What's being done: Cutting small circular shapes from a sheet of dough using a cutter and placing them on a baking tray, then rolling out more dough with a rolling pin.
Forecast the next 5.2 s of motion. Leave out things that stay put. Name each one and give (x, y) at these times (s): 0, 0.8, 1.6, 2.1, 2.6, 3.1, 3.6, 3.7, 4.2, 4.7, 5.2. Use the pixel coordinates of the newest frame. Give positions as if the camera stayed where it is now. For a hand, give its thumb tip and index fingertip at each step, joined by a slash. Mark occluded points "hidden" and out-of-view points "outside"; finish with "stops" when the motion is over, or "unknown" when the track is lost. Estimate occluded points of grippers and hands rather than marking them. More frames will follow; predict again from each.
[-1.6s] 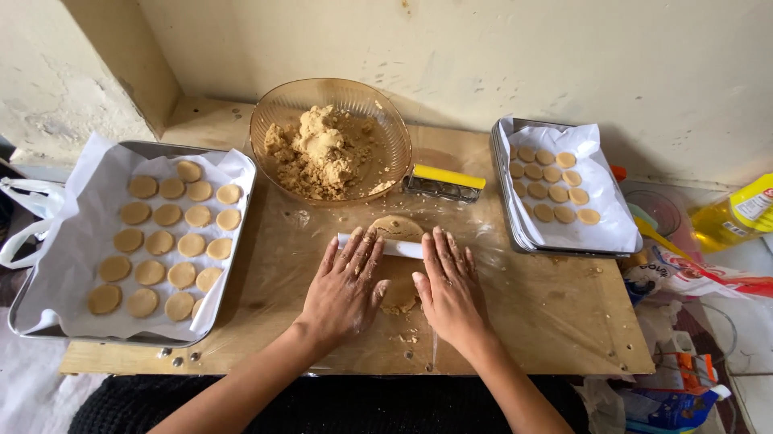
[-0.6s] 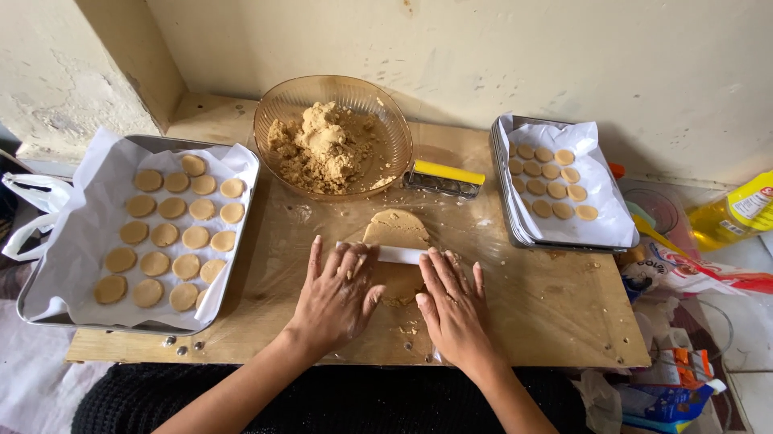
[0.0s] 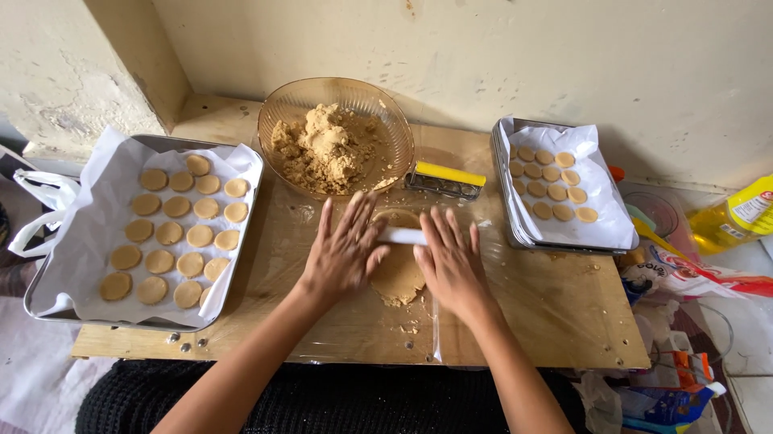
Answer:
small white rolling pin: (397, 235) (399, 230) (399, 258) (398, 263) (397, 287) (396, 273) (402, 236) (403, 232) (397, 254) (390, 281) (393, 246)
left hand: (392, 250)/(385, 216) (393, 232)/(383, 198) (382, 285)/(381, 239) (389, 224)/(385, 185) (390, 293)/(387, 245) (392, 305)/(381, 256) (403, 218)/(396, 180) (404, 211)/(399, 174) (401, 283)/(391, 231) (394, 338)/(378, 279) (403, 256)/(386, 212)
right hand: (416, 247)/(423, 216) (415, 234)/(423, 203) (429, 278)/(433, 242) (417, 226)/(431, 197) (417, 280)/(430, 243) (410, 293)/(423, 252) (415, 212)/(429, 182) (415, 203)/(429, 174) (405, 259)/(416, 225) (406, 320)/(412, 276) (407, 240)/(422, 207)

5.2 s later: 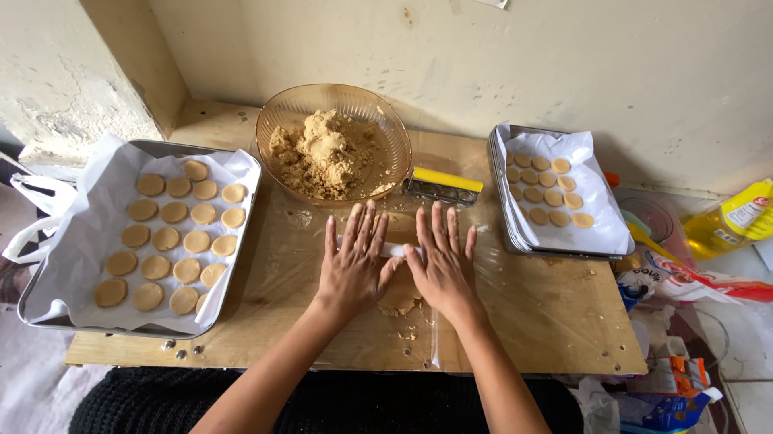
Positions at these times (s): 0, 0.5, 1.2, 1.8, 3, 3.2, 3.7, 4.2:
small white rolling pin: (391, 250) (391, 240) (387, 279) (392, 240) (389, 277) (389, 268) (395, 236) (394, 249)
left hand: (402, 259)/(384, 215) (401, 254)/(388, 213) (380, 333)/(367, 280) (395, 246)/(381, 205) (374, 328)/(368, 272) (379, 305)/(371, 253) (393, 239)/(381, 201) (388, 268)/(384, 229)
right hand: (406, 243)/(421, 210) (404, 231)/(416, 197) (404, 329)/(411, 282) (409, 230)/(420, 196) (404, 328)/(410, 281) (402, 304)/(413, 260) (410, 227)/(416, 194) (411, 262)/(414, 230)

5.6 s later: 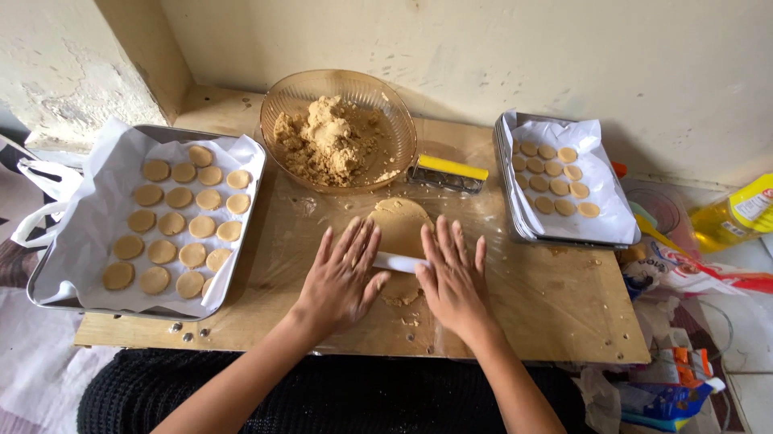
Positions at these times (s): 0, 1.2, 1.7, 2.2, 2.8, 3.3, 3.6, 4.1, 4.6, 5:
small white rolling pin: (399, 263) (402, 215) (400, 229) (397, 237) (396, 269) (399, 286) (400, 268) (400, 247) (399, 280) (445, 257)
left hand: (389, 278)/(379, 229) (391, 235)/(382, 197) (385, 267)/(385, 224) (381, 242)/(374, 207) (365, 282)/(373, 243) (358, 307)/(367, 278) (375, 282)/(373, 238) (378, 241)/(373, 201) (347, 283)/(357, 271) (408, 239)/(419, 231)
right hand: (418, 263)/(425, 227) (418, 228)/(427, 197) (420, 265)/(424, 232) (423, 241)/(423, 210) (431, 302)/(425, 276) (439, 313)/(432, 288) (425, 283)/(434, 248) (426, 228)/(434, 203) (441, 299)/(429, 271) (469, 289)/(474, 263)

